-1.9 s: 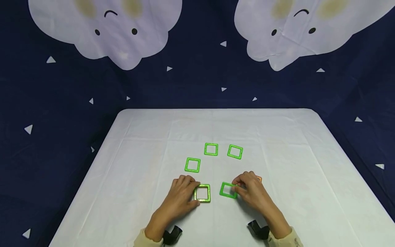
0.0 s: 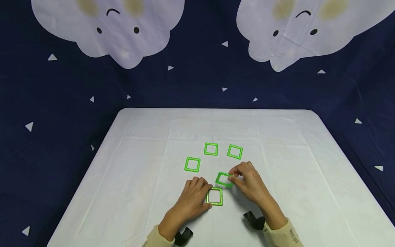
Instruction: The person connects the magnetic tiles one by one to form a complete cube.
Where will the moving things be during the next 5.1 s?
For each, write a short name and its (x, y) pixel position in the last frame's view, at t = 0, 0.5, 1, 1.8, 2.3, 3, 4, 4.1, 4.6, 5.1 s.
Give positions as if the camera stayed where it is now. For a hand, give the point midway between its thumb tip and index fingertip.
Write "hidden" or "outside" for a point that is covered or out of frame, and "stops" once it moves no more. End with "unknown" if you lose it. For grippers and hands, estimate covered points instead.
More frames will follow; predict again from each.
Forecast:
green square magnetic tile: (225, 180) (220, 179) (215, 180) (214, 182) (214, 181) (214, 182) (214, 185) stops
left hand: (212, 196) (207, 195) (201, 194) (200, 195) (204, 186) (210, 178) (211, 183) (211, 184) (209, 185) (208, 186)
right hand: (230, 178) (224, 177) (220, 178) (218, 179) (218, 179) (218, 181) (226, 179) (229, 177) (237, 166) (240, 158)

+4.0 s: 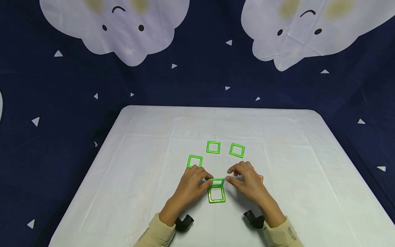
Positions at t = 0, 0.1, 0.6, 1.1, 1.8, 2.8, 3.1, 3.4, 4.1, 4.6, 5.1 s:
right hand: (228, 177) (231, 175) (239, 165) (242, 157) (242, 149) (241, 150) (241, 150) (241, 150) (242, 149) stops

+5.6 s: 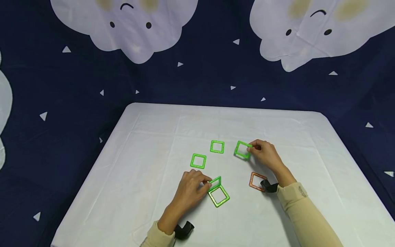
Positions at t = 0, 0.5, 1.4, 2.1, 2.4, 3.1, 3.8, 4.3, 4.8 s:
green square magnetic tile: (243, 150) (243, 156) (241, 172) (238, 178) (237, 179) (232, 182) (230, 183) (228, 185) (227, 186)
right hand: (249, 148) (250, 154) (247, 171) (245, 177) (243, 178) (238, 182) (235, 184) (233, 188) (231, 190)

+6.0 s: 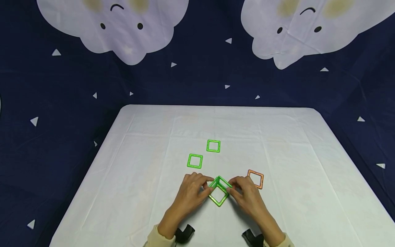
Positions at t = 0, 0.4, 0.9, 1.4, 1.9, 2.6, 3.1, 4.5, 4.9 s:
green square magnetic tile: (214, 185) (214, 184) (214, 185) (214, 186) (213, 188) (213, 191) (214, 192) (212, 196) (211, 197)
green square magnetic tile: (224, 185) (224, 184) (224, 184) (224, 184) (223, 184) (223, 184) (222, 184) (215, 183) (213, 183)
right hand: (229, 188) (229, 188) (229, 188) (229, 188) (229, 186) (228, 185) (229, 184) (231, 155) (225, 146)

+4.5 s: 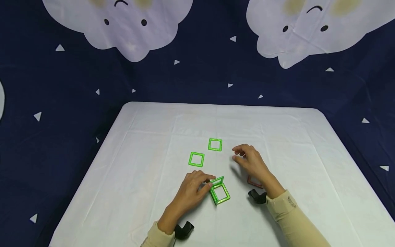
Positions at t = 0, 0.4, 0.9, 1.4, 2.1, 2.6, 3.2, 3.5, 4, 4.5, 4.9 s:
right hand: (234, 154) (227, 145) (221, 142) (220, 142) (219, 143) (219, 143) (220, 141) (220, 141) (221, 142) (221, 145) (221, 146)

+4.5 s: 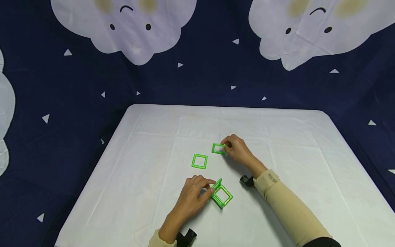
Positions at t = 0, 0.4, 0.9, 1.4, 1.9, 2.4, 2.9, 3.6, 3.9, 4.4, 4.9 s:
green square magnetic tile: (219, 149) (220, 150) (227, 148) (232, 151) (236, 161) (237, 171) (235, 175) (231, 181) (231, 182) stops
right hand: (224, 147) (224, 148) (231, 147) (236, 150) (242, 160) (243, 171) (241, 175) (236, 182) (236, 183) (234, 184) (233, 185)

